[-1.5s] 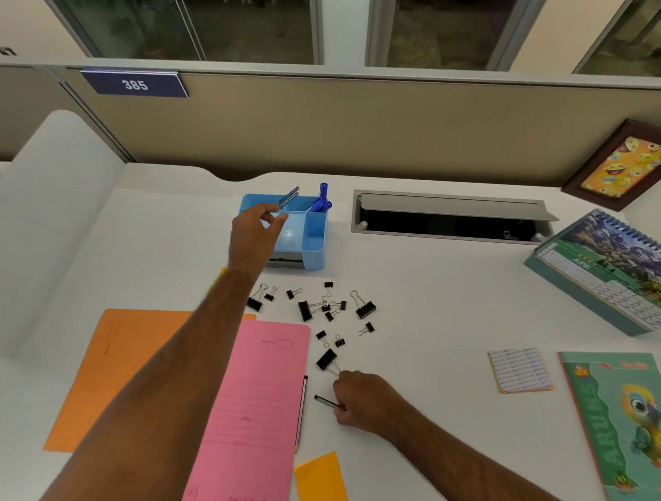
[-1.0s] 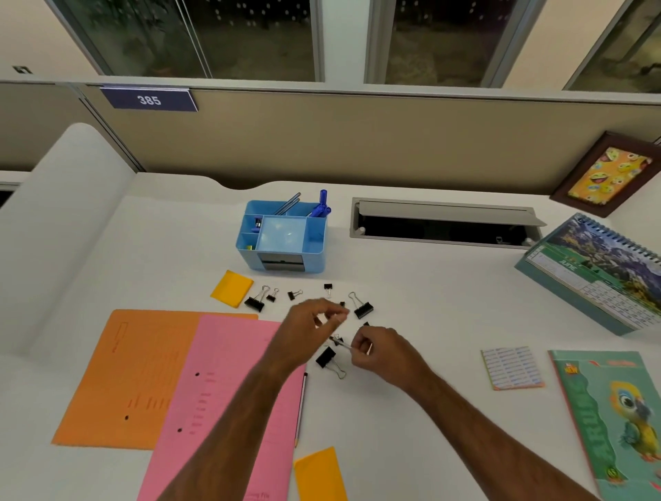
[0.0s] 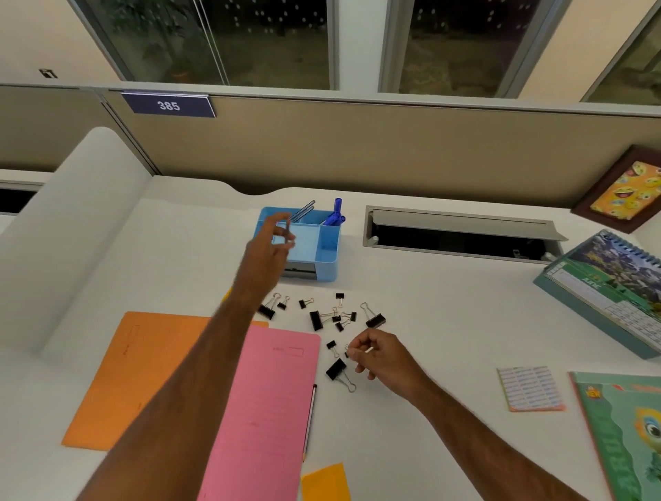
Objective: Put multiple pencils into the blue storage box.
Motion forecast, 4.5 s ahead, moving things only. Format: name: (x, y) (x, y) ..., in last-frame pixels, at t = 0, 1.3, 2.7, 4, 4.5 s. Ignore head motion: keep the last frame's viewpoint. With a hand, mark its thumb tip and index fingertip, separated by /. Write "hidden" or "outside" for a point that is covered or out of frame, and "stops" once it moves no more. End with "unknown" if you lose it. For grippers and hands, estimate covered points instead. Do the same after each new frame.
black striped pencil: (310, 421) (310, 421) (345, 341) hidden hidden
left hand: (289, 240)/(289, 216) (293, 265)/(289, 244) (343, 337)/(341, 329) (286, 211)/(280, 204) (283, 271)/(282, 258)
right hand: (350, 351)/(352, 350) (322, 416)/(307, 398) (352, 352)/(351, 354) (372, 353)/(369, 349) (384, 373)/(381, 370)

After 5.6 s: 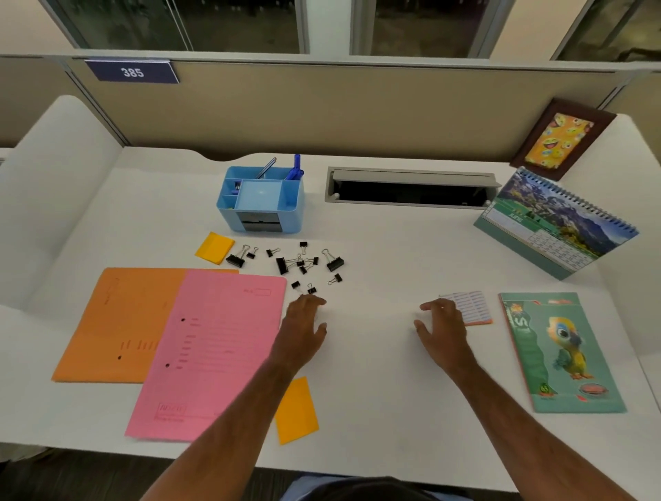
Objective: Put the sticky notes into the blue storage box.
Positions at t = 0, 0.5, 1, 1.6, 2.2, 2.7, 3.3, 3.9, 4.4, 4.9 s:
sticky note pad with white printed backing: (468, 308) (460, 306) (429, 319) (428, 325) (416, 319) (353, 254) (297, 190) (289, 194) stops
left hand: (323, 326)/(323, 304) (369, 340)/(365, 310) (422, 341)/(406, 315) (425, 344)/(408, 319) (396, 330)/(380, 298) (288, 295)/(274, 271) (231, 254)/(219, 237) (224, 243)/(199, 237) (230, 250)/(202, 240) (212, 239)/(206, 226)
right hand: (419, 327)/(424, 314) (454, 321)/(466, 309) (428, 336)/(430, 319) (439, 331)/(445, 314) (430, 308)/(429, 310) (369, 257)/(379, 249) (309, 195)/(312, 183) (294, 195)/(297, 184) (305, 213)/(305, 208) (303, 225)/(303, 226)

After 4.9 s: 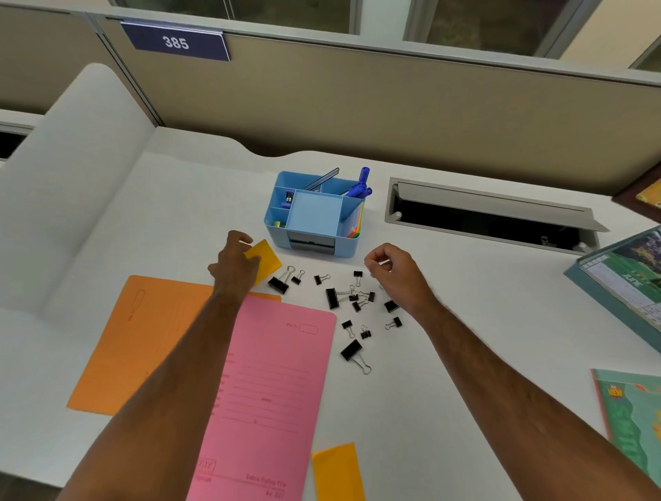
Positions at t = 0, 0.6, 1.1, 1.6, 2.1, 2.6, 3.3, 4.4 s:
small yellow sticky note pad: (262, 260) (329, 266) (355, 217) (356, 218) (351, 223) stops
larger yellow sticky note pad: (338, 474) (338, 474) (338, 474) (338, 474) (338, 474) (339, 487) (348, 467) (365, 293)
left hand: (255, 259)/(249, 243) (328, 259)/(320, 251) (326, 292)/(316, 273) (324, 349)/(319, 332) (333, 376)/(324, 366) (350, 470)/(330, 427) (354, 464)/(342, 435) (341, 300)/(339, 298)
right hand: (369, 261)/(369, 263) (345, 253)/(343, 249) (372, 220)/(370, 216) (370, 224)/(363, 207) (386, 267)/(386, 257) (394, 324)/(394, 317) (394, 383)/(392, 381) (391, 295)/(395, 290)

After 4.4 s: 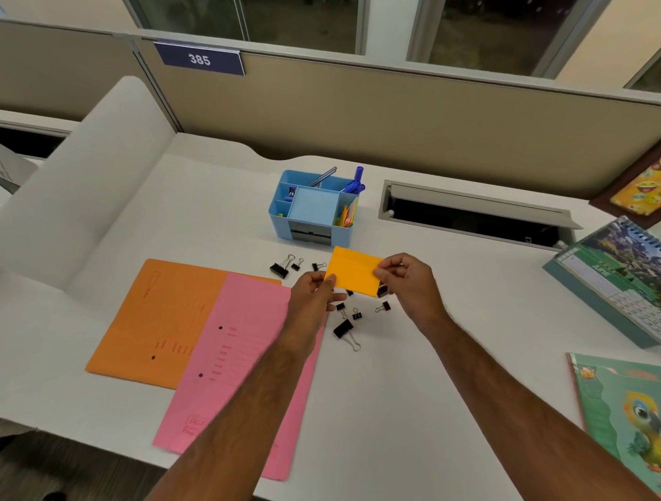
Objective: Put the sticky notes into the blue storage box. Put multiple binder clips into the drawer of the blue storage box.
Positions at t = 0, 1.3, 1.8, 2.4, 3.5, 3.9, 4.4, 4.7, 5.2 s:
larger yellow sticky note pad: (354, 271) (348, 210) (341, 211) stops
left hand: (333, 276)/(331, 276) (309, 270)/(309, 270) (309, 283)/(309, 283) (314, 253)/(314, 250) (311, 230)/(301, 231) (307, 232)/(303, 234) (301, 243)/(299, 251) (301, 245)/(297, 251) (287, 264)/(280, 260)
right hand: (378, 273)/(381, 269) (357, 205)/(357, 191) (358, 227)/(355, 218) (345, 229)/(343, 204) (337, 228)/(321, 210) (339, 229)/(320, 209) (340, 233)/(320, 210) (340, 234)/(321, 211) (365, 258)/(358, 248)

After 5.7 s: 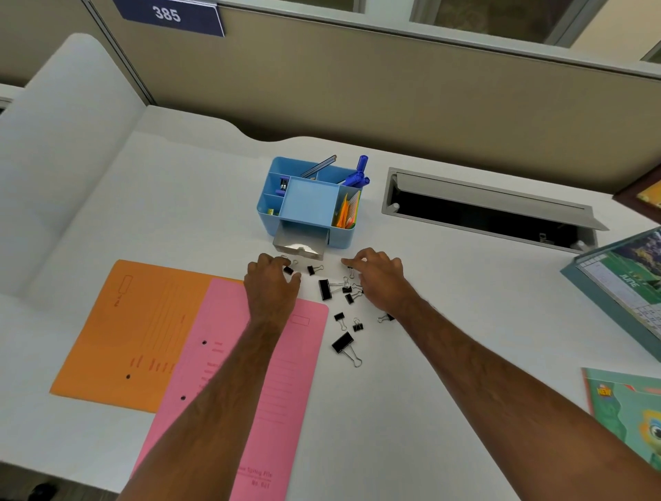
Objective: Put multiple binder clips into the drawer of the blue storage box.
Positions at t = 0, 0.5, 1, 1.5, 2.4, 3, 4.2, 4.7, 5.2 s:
small black binder clip: (288, 270) (288, 273) (302, 276) (297, 242) (296, 244) (296, 244) hidden hidden hidden
small black binder clip: (351, 265) (361, 272) (366, 273) (362, 264) (314, 250) stops
small black binder clip: (311, 270) (311, 270) (311, 270) (311, 270) (311, 270) (313, 271) (300, 235) (305, 245) hidden
small black binder clip: (365, 289) (365, 289) (365, 289) (365, 289) (365, 289) (365, 289) (365, 288) (371, 284) (351, 254)
left hand: (297, 272)/(285, 261) (293, 276)/(281, 268) (304, 281)/(299, 273) (303, 244)/(288, 229) (308, 275)/(301, 263) (318, 275)/(308, 265) (300, 246)/(293, 232) (302, 263)/(294, 249) (316, 297)/(312, 284)
right hand: (369, 273)/(346, 255) (370, 272)/(356, 261) (365, 272)/(365, 268) (363, 264)/(362, 259) (321, 239)/(322, 227) (366, 268)/(366, 267) (365, 293)/(372, 281) (368, 286)/(374, 283) (349, 257)/(356, 250)

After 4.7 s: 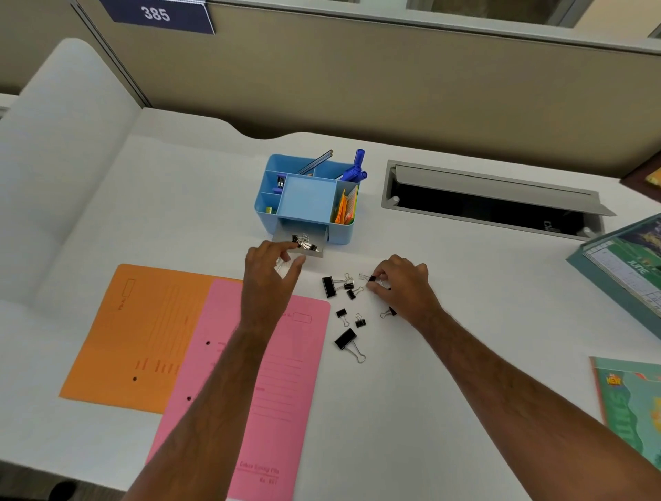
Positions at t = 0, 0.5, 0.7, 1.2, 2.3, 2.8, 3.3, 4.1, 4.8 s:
small black binder clip: (372, 279) (350, 249) (326, 239) (313, 241) hidden hidden hidden hidden hidden
small black binder clip: (351, 294) (351, 294) (351, 294) (351, 294) (358, 299) (321, 240) (313, 238) hidden hidden
small black binder clip: (341, 312) (341, 312) (341, 312) (341, 312) (341, 312) (341, 312) (341, 312) (342, 312) (330, 302)
left hand: (302, 260)/(293, 247) (317, 295)/(312, 281) (314, 295)/(309, 282) (315, 295)/(309, 278) (325, 302)/(324, 284) (319, 300)/(319, 287) (321, 302)/(324, 293) (339, 316)/(345, 306) (332, 307)/(327, 298)
right hand: (369, 281)/(376, 278) (348, 253)/(355, 246) (323, 245)/(331, 235) (326, 245)/(333, 239) (356, 305)/(359, 295) (321, 248)/(321, 237) (329, 253)/(326, 236) (364, 297)/(359, 288) (368, 295)/(356, 282)

